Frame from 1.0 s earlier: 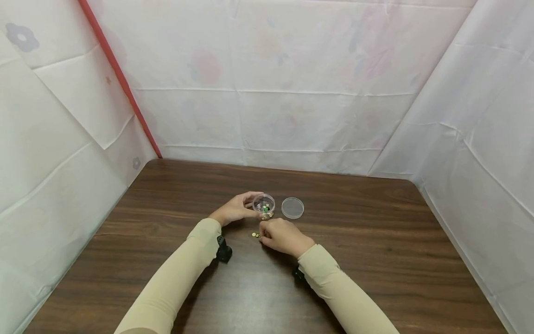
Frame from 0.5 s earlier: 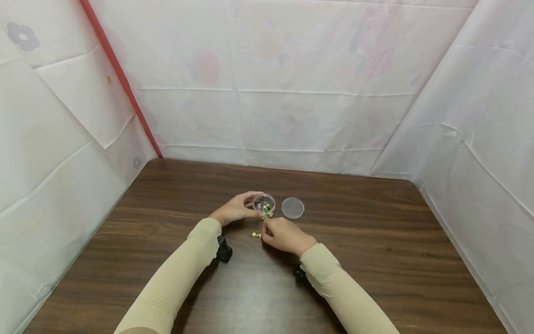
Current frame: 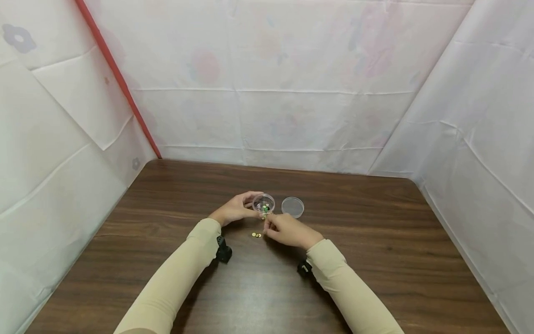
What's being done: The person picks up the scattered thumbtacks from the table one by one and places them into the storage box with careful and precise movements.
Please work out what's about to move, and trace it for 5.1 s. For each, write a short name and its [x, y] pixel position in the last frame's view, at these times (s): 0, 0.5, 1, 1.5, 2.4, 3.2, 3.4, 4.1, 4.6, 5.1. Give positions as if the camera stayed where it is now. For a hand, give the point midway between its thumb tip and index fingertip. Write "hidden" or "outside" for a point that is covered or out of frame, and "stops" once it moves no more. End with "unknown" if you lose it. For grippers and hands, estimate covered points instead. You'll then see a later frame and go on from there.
small thumbtack: [265, 231] [268, 208] [264, 202] hidden hidden hidden hidden hidden hidden hidden
dark-headed thumbtack: [257, 235] [257, 235] [257, 235] [257, 235] [257, 235] [257, 235] [257, 235] [257, 234] [259, 230] [264, 211]
right hand: [257, 232] [261, 209] [257, 205] [256, 201] [253, 225] [249, 237] [249, 236] [250, 236] [251, 232] [257, 214]

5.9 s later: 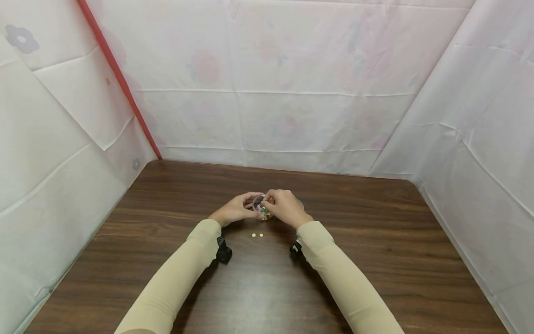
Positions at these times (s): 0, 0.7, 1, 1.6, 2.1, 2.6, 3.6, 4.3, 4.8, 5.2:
yellow thumbtack: [261, 235] [261, 235] [261, 235] [261, 235] [260, 235] [259, 235] [263, 218] [266, 204] [265, 204] hidden
right hand: [256, 204] [256, 205] [254, 218] [252, 236] [255, 235] [253, 235] [258, 220] [261, 206] [258, 204] [254, 207]

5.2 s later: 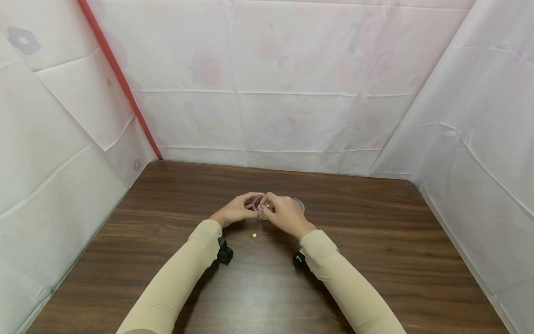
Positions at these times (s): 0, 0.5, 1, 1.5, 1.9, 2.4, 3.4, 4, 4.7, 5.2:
yellow thumbtack: [255, 235] [255, 235] [253, 235] [254, 235] [255, 235] [255, 234] [265, 212] [268, 203] [266, 203] hidden
right hand: [255, 207] [249, 229] [246, 236] [247, 237] [248, 237] [248, 235] [259, 214] [261, 205] [259, 204] [262, 209]

